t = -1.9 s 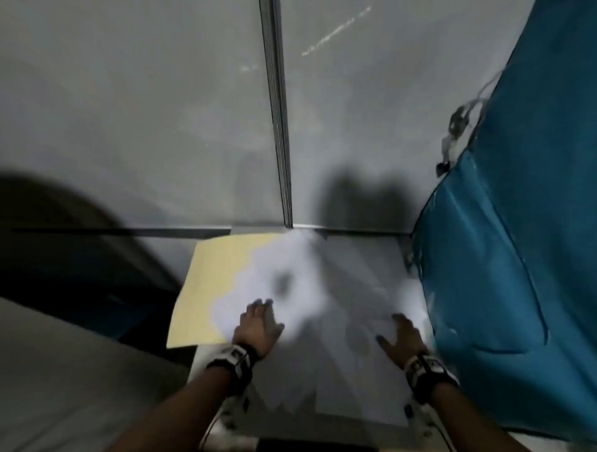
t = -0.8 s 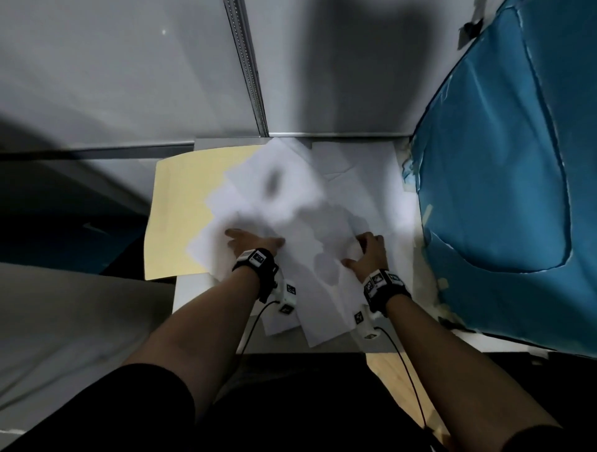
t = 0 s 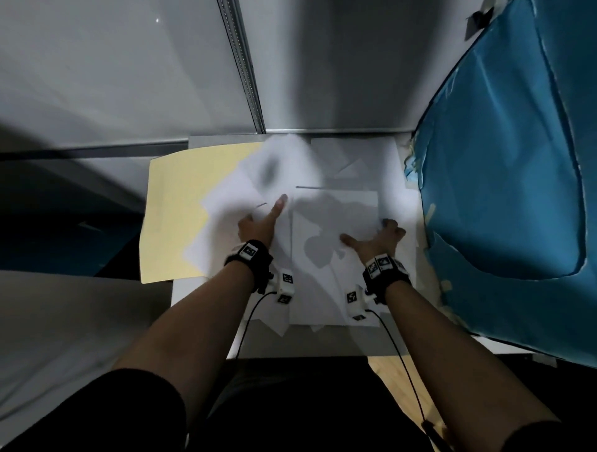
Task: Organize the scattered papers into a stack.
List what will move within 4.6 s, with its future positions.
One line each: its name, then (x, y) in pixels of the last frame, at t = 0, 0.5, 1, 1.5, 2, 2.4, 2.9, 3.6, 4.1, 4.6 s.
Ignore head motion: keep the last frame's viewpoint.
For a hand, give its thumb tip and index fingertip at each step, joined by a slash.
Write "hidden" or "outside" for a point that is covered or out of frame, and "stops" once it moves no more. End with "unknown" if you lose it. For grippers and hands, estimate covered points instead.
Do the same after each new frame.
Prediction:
stack of white paper sheets: (331, 253) (307, 242) (306, 244) (304, 249) (301, 161) (297, 182) (280, 236) (282, 252) (289, 257) (288, 262)
left hand: (283, 198)/(265, 214) (243, 215)/(245, 220) (273, 227)/(253, 208) (300, 241)/(277, 212) (290, 197)/(274, 181) (287, 196)/(266, 186) (267, 233)/(255, 228) (268, 253)/(255, 240) (265, 262)/(256, 234) (261, 264)/(259, 235)
right hand: (342, 235)/(381, 222) (361, 232)/(384, 227) (347, 223)/(373, 213) (325, 226)/(335, 226) (324, 198)/(333, 179) (316, 211)/(329, 181) (363, 231)/(402, 216) (382, 188)/(387, 215) (339, 199)/(383, 199) (332, 198)/(342, 203)

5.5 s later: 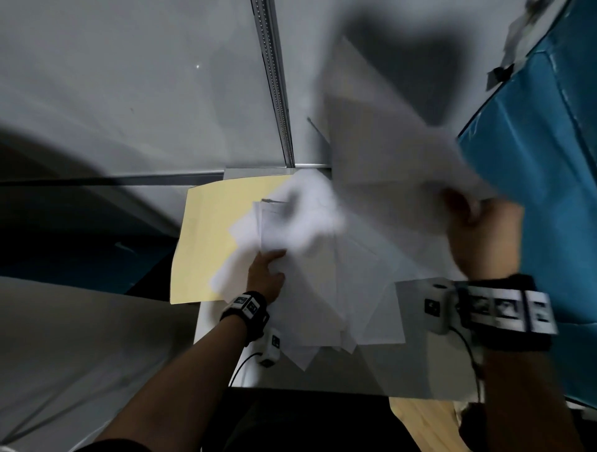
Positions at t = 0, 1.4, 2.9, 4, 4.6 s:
stack of white paper sheets: (298, 272) (322, 206) (329, 214) (295, 269) (295, 281)
left hand: (279, 277)/(287, 253) (307, 248)/(299, 232) (316, 232)/(303, 220) (281, 271)/(271, 261) (279, 281)/(271, 272)
right hand: (453, 191)/(455, 190) (364, 240)/(372, 225) (342, 237)/(354, 222) (409, 254)/(418, 247) (399, 248)/(426, 221)

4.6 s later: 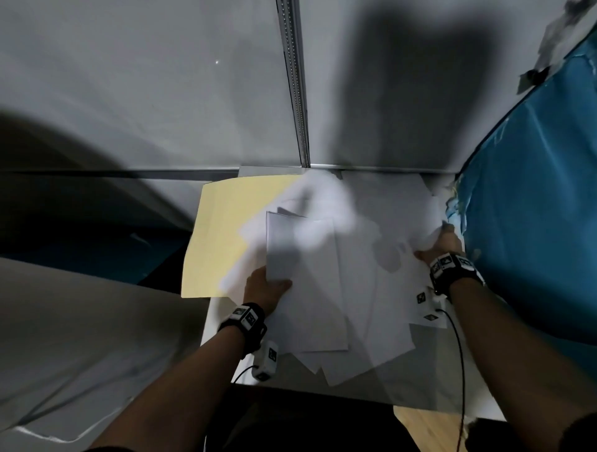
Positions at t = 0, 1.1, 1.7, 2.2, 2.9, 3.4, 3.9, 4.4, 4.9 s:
stack of white paper sheets: (305, 282) (297, 282) (297, 280) (332, 275) (330, 273) (329, 277) (347, 187) (352, 217) (335, 216)
left hand: (290, 281)/(282, 272) (290, 274)/(286, 278) (289, 281)/(276, 268) (289, 243)/(295, 266) (293, 261)/(255, 237) (314, 275)/(303, 261) (333, 215)/(311, 205) (342, 232)/(323, 214) (315, 244)/(306, 235)
right hand: (414, 255)/(444, 228) (361, 296)/(388, 279) (446, 233)/(461, 230) (372, 277)/(386, 271) (396, 263)/(402, 257) (354, 267)/(371, 252) (369, 214)/(390, 196) (361, 236)/(380, 211) (348, 267)/(365, 248)

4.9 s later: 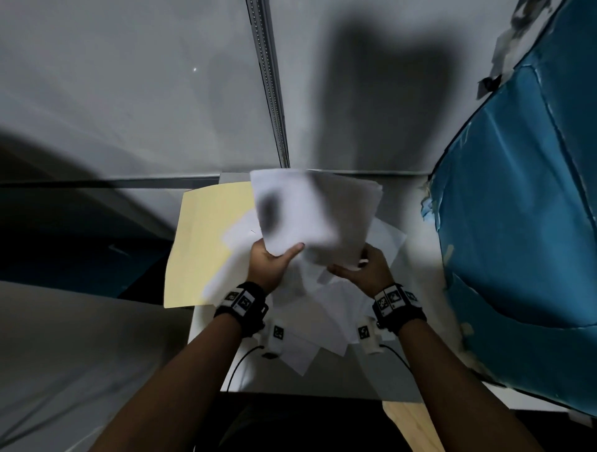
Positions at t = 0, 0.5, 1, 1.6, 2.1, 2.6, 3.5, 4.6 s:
stack of white paper sheets: (315, 219) (289, 277) (290, 277) (279, 274) (299, 298) (311, 275) (298, 258) (292, 299)
left hand: (297, 247)/(288, 239) (278, 286)/(265, 274) (281, 287)/(267, 280) (271, 282)/(243, 248) (280, 275)/(283, 266) (298, 273)/(259, 244) (285, 246)/(275, 236) (280, 283)/(264, 275)
right hand: (330, 268)/(345, 249) (341, 277)/(388, 264) (338, 264)/(361, 250) (395, 261)/(399, 250) (419, 184)/(431, 186) (343, 256)/(352, 250) (366, 228)/(378, 221) (365, 281)/(380, 274)

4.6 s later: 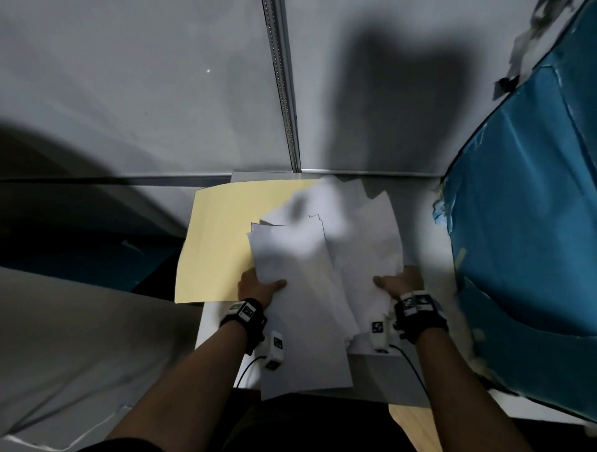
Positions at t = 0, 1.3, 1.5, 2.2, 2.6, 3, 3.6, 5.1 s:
stack of white paper sheets: (300, 298) (306, 287) (313, 292) (318, 290) (315, 285) (315, 276) (355, 192) (395, 272)
left hand: (288, 281)/(273, 273) (290, 271)/(270, 236) (290, 272)/(292, 237) (264, 238)/(297, 251) (288, 259)/(262, 243) (302, 271)/(294, 264) (332, 216)/(310, 198) (305, 259)/(270, 226)
right hand: (374, 282)/(389, 276) (412, 228)/(416, 219) (367, 227)/(358, 211) (383, 272)/(386, 268) (402, 265)/(399, 268) (347, 275)/(363, 266) (369, 220)/(396, 198) (401, 290)/(414, 285)

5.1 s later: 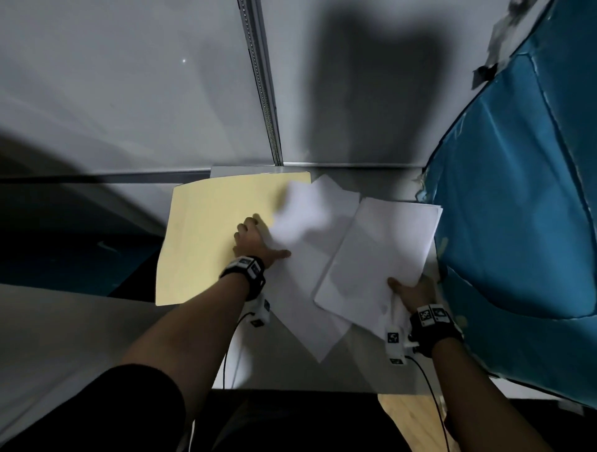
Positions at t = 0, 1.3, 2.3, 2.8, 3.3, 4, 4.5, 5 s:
stack of white paper sheets: (381, 264) (374, 240) (372, 256) (348, 282) (336, 261) (334, 260) (332, 262) (331, 267)
left hand: (290, 255)/(253, 222) (304, 255)/(286, 250) (263, 256)/(258, 249) (285, 220)/(291, 219) (284, 258)/(269, 248) (286, 277)/(271, 264) (287, 278)/(273, 261) (281, 274)/(272, 263)
right hand: (387, 281)/(399, 276) (375, 265)/(385, 261) (382, 271)/(387, 266) (369, 276)/(374, 264) (410, 236)/(401, 251) (391, 247)/(400, 242) (384, 261)/(393, 249) (378, 236)/(390, 231)

